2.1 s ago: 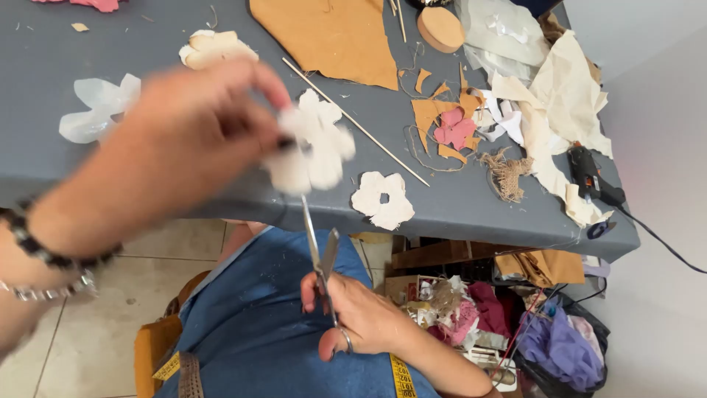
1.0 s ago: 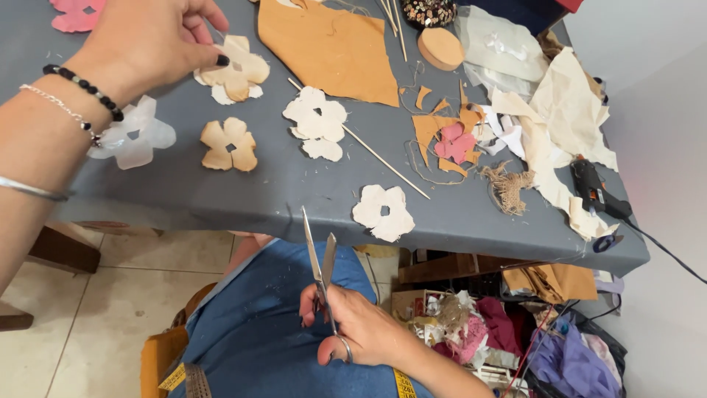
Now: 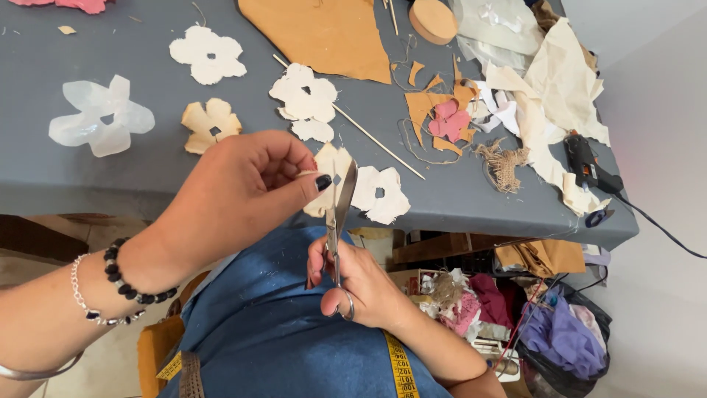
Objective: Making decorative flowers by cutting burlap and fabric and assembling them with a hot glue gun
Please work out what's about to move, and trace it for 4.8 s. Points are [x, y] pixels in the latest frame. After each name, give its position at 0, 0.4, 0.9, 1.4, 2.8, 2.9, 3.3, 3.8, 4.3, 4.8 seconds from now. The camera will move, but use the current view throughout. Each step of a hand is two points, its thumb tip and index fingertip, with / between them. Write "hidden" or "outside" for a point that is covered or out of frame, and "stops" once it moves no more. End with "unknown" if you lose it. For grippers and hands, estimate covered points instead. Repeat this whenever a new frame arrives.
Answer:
metal scissors: [334, 238] [333, 231] [333, 230] [315, 269] [325, 253] [323, 253] [324, 251] [323, 250] [312, 272] [314, 278]
cream flower cutout with tan edges: [329, 180] [332, 180] [327, 180] [344, 79] [305, 102] stops
white five-petal fabric flower cutout: [208, 55] [208, 55] [208, 55] [208, 55] [315, 199] [316, 205] [315, 202] [310, 200] [312, 87] [295, 85]
left hand: [312, 182]/[307, 193] [313, 181]/[308, 193] [311, 181]/[305, 193] [334, 77]/[334, 65] [294, 195]/[306, 176] [294, 201]/[305, 181] [290, 198]/[301, 180] [282, 195]/[296, 181] [280, 79]/[301, 57] [147, 88]/[162, 79]
right hand: [339, 304]/[317, 272] [323, 293]/[325, 271] [313, 288]/[326, 275] [328, 336]/[297, 296] [327, 323]/[311, 286] [325, 325]/[310, 287] [298, 309]/[318, 289] [297, 308]/[322, 291] [313, 344]/[302, 301] [315, 346]/[303, 306]

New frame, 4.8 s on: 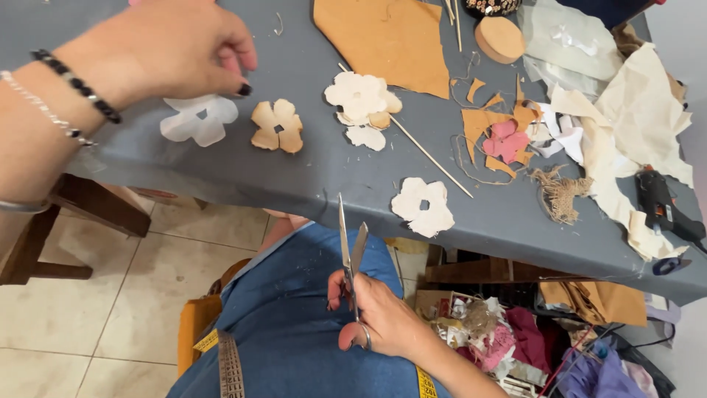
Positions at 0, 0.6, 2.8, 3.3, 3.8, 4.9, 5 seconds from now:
metal scissors: [350, 273] [348, 279] [461, 150] stops
translucent flower cutout: [200, 117] [208, 90] hidden hidden outside stops
left hand: [230, 80]/[242, 74] [190, 64]/[206, 70] unknown
right hand: [344, 337]/[336, 300] [344, 345]/[335, 305] [613, 150]/[590, 145] [636, 151]/[638, 147] [499, 114]/[502, 100] [535, 62]/[538, 57] [535, 65]/[537, 60]

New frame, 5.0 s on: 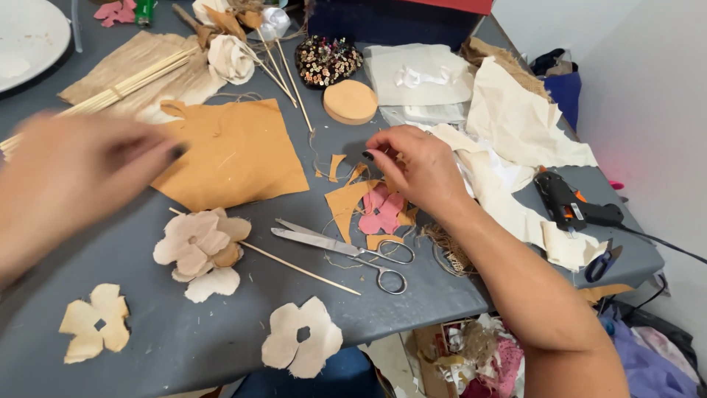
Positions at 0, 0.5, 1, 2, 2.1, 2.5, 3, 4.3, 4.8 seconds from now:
burlap rose on a stick: [245, 10] [245, 10] [248, 5] outside outside outside [188, 13] [248, 24] hidden
left hand: [168, 149]/[173, 148] [269, 70]/[251, 79] [258, 64]/[269, 82] [273, 49]/[264, 52] [266, 62]/[267, 74] [176, 21]/[178, 24] [162, 54]/[154, 57] [273, 80]/[273, 94] [292, 190]/[290, 196]
right hand: [371, 153]/[371, 147] [368, 159]/[369, 155] [369, 160]/[371, 158] [364, 167]/[364, 164] [364, 168]/[364, 167] [364, 177]/[365, 169] [364, 177]/[365, 170] [378, 143]/[372, 137] [436, 123]/[431, 122]

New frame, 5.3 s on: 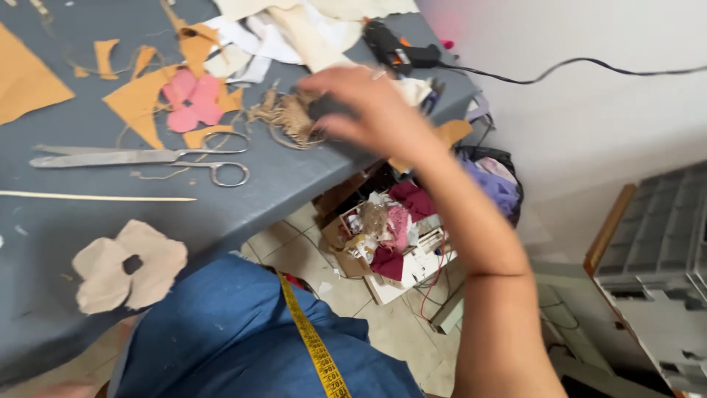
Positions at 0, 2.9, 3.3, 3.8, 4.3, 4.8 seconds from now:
large burlap piece: hidden outside outside [330, 59] [325, 58] [323, 50]
left hand: [95, 396]/[97, 367] outside outside [238, 67]/[239, 56] [341, 158]/[334, 170] [347, 167]/[339, 145]

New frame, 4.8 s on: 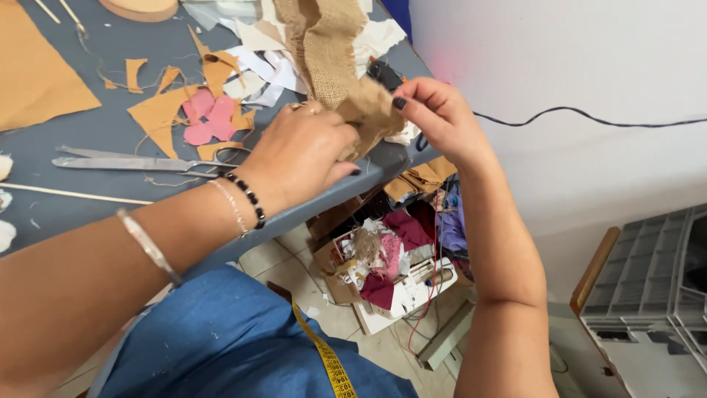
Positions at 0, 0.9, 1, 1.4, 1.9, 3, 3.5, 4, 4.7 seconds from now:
metal scissors: [160, 164] [160, 164] [160, 164] [160, 164] [160, 164] [443, 121] [351, 262] [318, 255] [300, 268]
large burlap piece: [337, 66] [328, 78] [328, 74] [325, 76] [286, 82] [284, 75] [246, 126] [221, 143] [222, 146]
left hand: [349, 171]/[343, 150] [351, 87]/[334, 138] [352, 108]/[337, 130] [281, 25]/[282, 48] [168, 78]/[202, 38] [339, 175]/[335, 194] [256, 269]/[260, 260] [248, 289]/[254, 273] [247, 297]/[253, 288]
right hand: [392, 102]/[384, 105] [379, 105]/[365, 101] [348, 144]/[344, 142] [324, 188]/[318, 162] [313, 181]/[303, 175] [516, 176]/[414, 166] [403, 304]/[376, 295] [379, 294]/[365, 281] [355, 302]/[341, 288]

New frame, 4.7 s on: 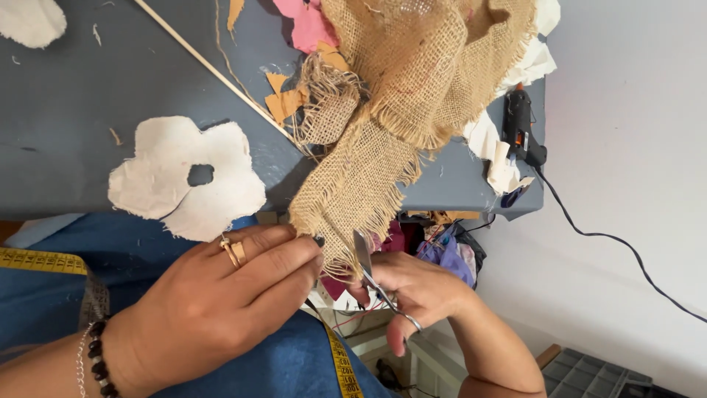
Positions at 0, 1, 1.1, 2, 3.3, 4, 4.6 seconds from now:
metal scissors: [370, 279] [361, 270] [361, 271] [353, 249] [394, 284] [297, 334] [377, 322]
small burlap strip: hidden hidden hidden hidden [308, 281] outside [254, 320]
left hand: [304, 283]/[312, 273] [300, 288]/[307, 277] [299, 286]/[307, 273] [302, 300]/[315, 283] [296, 351]/[303, 319] outside [232, 363]/[243, 359]
right hand: [401, 346]/[367, 301] [375, 342]/[368, 301] [375, 343]/[370, 301] [376, 332]/[342, 272] [409, 368]/[362, 315] [197, 371]/[228, 349] [273, 324]/[309, 311]

